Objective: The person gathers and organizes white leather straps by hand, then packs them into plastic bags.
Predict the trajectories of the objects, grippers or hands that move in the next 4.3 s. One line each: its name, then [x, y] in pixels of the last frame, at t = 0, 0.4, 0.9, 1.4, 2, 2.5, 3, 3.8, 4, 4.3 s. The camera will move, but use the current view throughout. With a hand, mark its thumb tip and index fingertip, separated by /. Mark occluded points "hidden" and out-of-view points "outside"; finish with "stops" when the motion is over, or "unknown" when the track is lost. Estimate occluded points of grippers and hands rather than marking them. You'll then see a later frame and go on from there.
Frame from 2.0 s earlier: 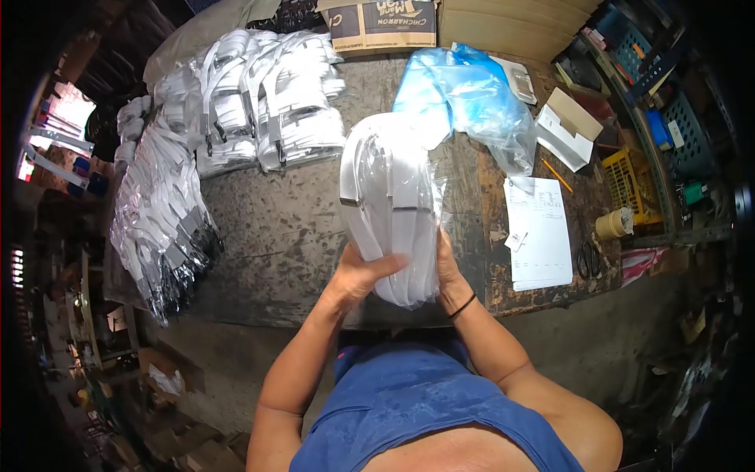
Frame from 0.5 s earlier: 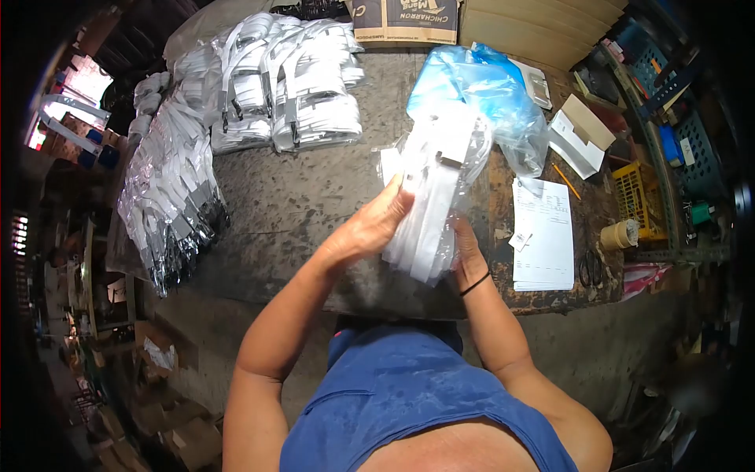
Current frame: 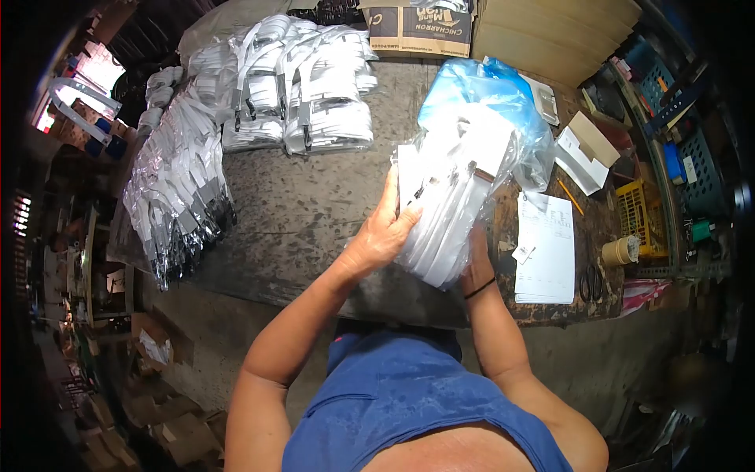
bundle of plastic-wrapped white straps: [451, 198] [456, 197] [424, 196] [397, 187] [351, 183] [374, 147] [403, 153] [409, 191] [374, 182] [323, 137]
left hand: [417, 200]/[402, 168] [445, 210]/[406, 170] [473, 151]/[446, 129] [399, 161]/[403, 121] [344, 54]/[374, 25] [282, 170]/[376, 91] [356, 223]/[419, 151] [436, 253]/[439, 214] [392, 240]/[405, 197] [346, 201]/[355, 153]
right hand: [465, 203]/[443, 193] [457, 217]/[445, 195] [414, 222]/[434, 184] [417, 239]/[442, 204] [392, 43]/outside [380, 13]/outside [403, 6]/outside [390, 35]/outside [435, 11]/outside [353, 3]/outside

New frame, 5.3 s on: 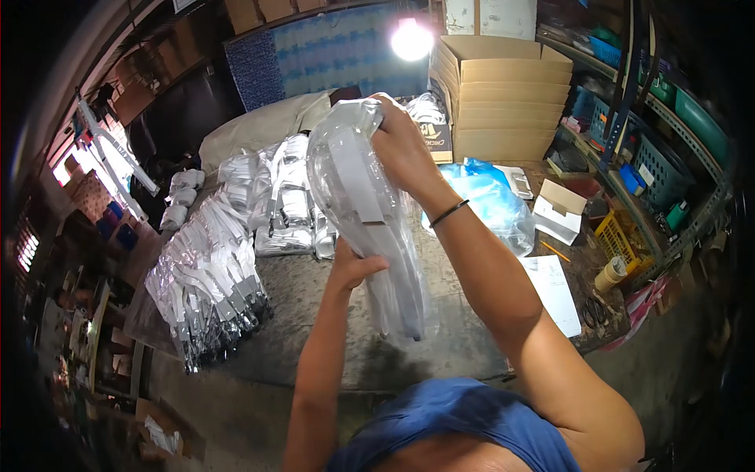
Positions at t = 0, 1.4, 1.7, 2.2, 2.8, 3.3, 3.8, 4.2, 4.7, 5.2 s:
bundle of plastic-wrapped white straps: [369, 215] [380, 218] [379, 220] [387, 213] [367, 214] [358, 208] [371, 225] [411, 222] [388, 220] [382, 222]
left hand: [387, 264]/[375, 219] [396, 235]/[390, 211] [390, 228]/[385, 210] [408, 234]/[400, 216] [387, 233]/[382, 210] [367, 222]/[374, 206] [411, 254]/[406, 236] [439, 258]/[426, 234] [428, 263]/[422, 240] [417, 250]/[410, 232]
right hand: [368, 124]/[362, 108] [345, 154]/[339, 130] [402, 163]/[395, 159] [425, 189]/[403, 184] [401, 192]/[396, 181] [442, 297]/[413, 316] [501, 255]/[447, 256] [447, 263]/[458, 221] [428, 256]/[433, 227] [405, 264]/[415, 221]

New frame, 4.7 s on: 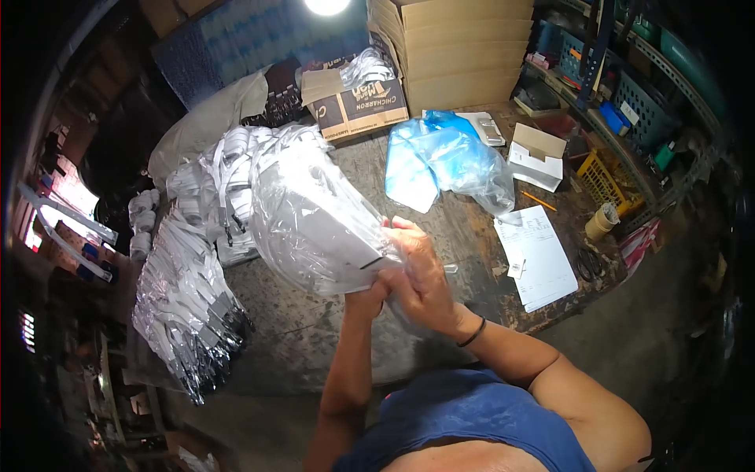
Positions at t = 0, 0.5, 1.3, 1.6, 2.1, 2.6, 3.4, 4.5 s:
bundle of plastic-wrapped white straps: [333, 230] [326, 233] [335, 228] [332, 222] [276, 205] [324, 273] [406, 244] [473, 254]
left hand: [393, 268]/[381, 240] [376, 258]/[365, 232] [379, 259]/[370, 227] [374, 251]/[362, 223] [348, 234]/[331, 216] [404, 309]/[403, 292] [431, 330]/[430, 295] [483, 322]/[472, 292]
right hand: [389, 271]/[389, 232] [364, 282]/[365, 227] [385, 249]/[379, 230] [382, 233]/[374, 224] [429, 277]/[385, 311] [491, 235]/[423, 224] [466, 258]/[416, 245] [502, 266]/[470, 259]

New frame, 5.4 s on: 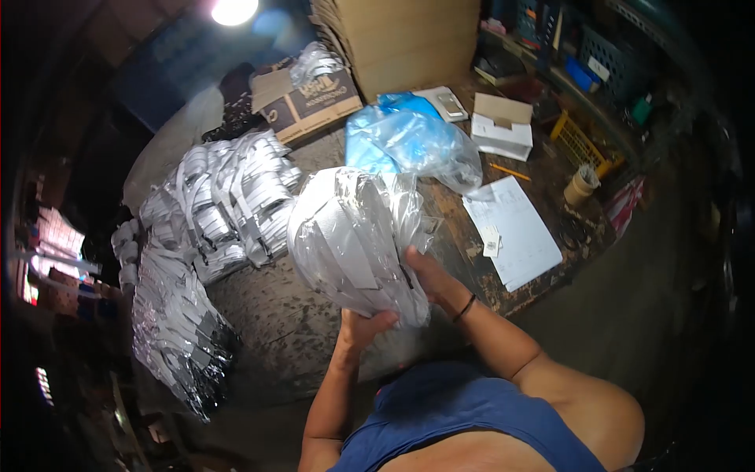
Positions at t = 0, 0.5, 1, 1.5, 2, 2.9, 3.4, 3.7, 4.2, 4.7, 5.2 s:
bundle of plastic-wrapped white straps: [363, 245] [302, 242] [368, 242] [395, 258] [415, 260] [478, 224] [483, 211] [483, 199] [497, 183] [502, 191] [523, 190]
left hand: [396, 315]/[383, 279] [345, 304]/[325, 263] [395, 285]/[340, 245] [408, 270]/[351, 253] [420, 269]/[385, 252] [479, 224]/[441, 216] [484, 202]/[449, 197] [483, 204]/[448, 195] [498, 190]/[465, 175] [497, 184]/[471, 176] [473, 157]/[454, 151]
right hand: [408, 248]/[376, 245] [353, 230]/[331, 219] [383, 258]/[366, 244] [413, 273]/[396, 254] [421, 287]/[411, 260] [486, 249]/[468, 228] [486, 233]/[470, 224] [490, 213]/[473, 202] [498, 203]/[486, 194] [497, 208]/[484, 202] [527, 205]/[502, 197]

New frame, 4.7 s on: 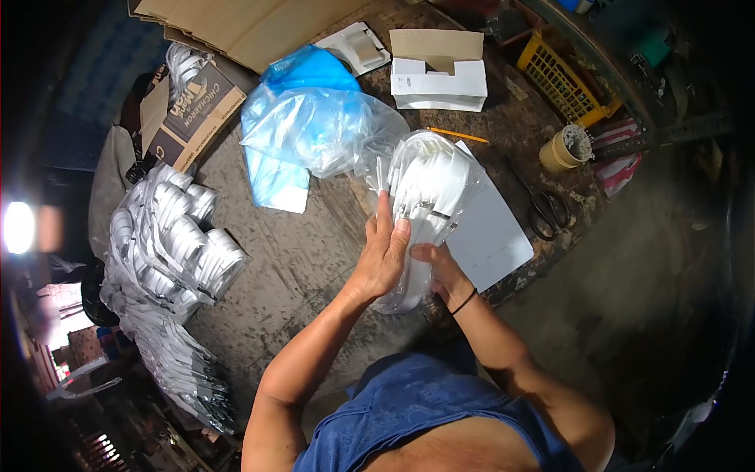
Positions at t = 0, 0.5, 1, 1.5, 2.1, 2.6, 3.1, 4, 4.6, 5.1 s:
bundle of plastic-wrapped white straps: [425, 215] [460, 210] [515, 239] [477, 320] [487, 372] [464, 373] [386, 341] [354, 316] [328, 317] [343, 333]
clear plastic bag: [336, 133] [339, 136] [321, 138] [263, 208] [341, 272] [363, 266] [353, 265] [380, 282] [363, 293] [409, 282]
left hand: [409, 223]/[376, 197] [360, 190]/[341, 168] [266, 125]/[265, 126] [278, 292]/[273, 290] [354, 306]/[344, 295] [364, 287]/[348, 274] [383, 301]/[380, 281] [386, 399]/[383, 394] [405, 400]/[409, 392] [305, 300]/[309, 295]
right hand: [416, 251]/[404, 226] [461, 246]/[429, 219] [513, 283]/[487, 242] [474, 374]/[449, 320] [474, 410]/[465, 362] [452, 410]/[446, 366] [390, 369]/[378, 339] [362, 332]/[358, 308] [356, 350]/[349, 329] [348, 346]/[340, 324]

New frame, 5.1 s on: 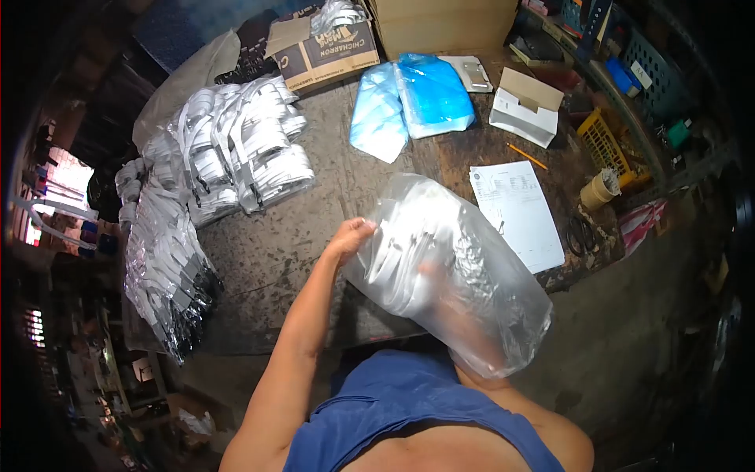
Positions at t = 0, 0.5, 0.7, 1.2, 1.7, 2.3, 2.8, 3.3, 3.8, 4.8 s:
bundle of plastic-wrapped white straps: [410, 250] [403, 248] [396, 245] [389, 238] [369, 234] [311, 285] [302, 257] [303, 265] [303, 285] [272, 290]
clear plastic bag: [446, 269] [434, 266] [420, 255] [417, 253] [404, 265] [347, 241] [303, 232] [299, 250] [307, 270] [295, 208]
left hand: [370, 225]/[371, 227] [385, 229]/[366, 219] [441, 333]/[434, 307] [452, 340]/[453, 333] [442, 357]/[442, 357] [333, 262]/[312, 244] [262, 223]/[250, 213] [277, 174]/[292, 175] [301, 195]/[304, 187] [269, 213]/[282, 185]
right hand: [415, 260]/[408, 245] [412, 256]/[404, 242] [409, 257]/[401, 244] [394, 254]/[384, 240] [357, 235]/[349, 221] [282, 245]/[294, 223] [374, 186]/[373, 162] [264, 184]/[271, 174] [330, 254]/[333, 206] [295, 275]/[287, 221]

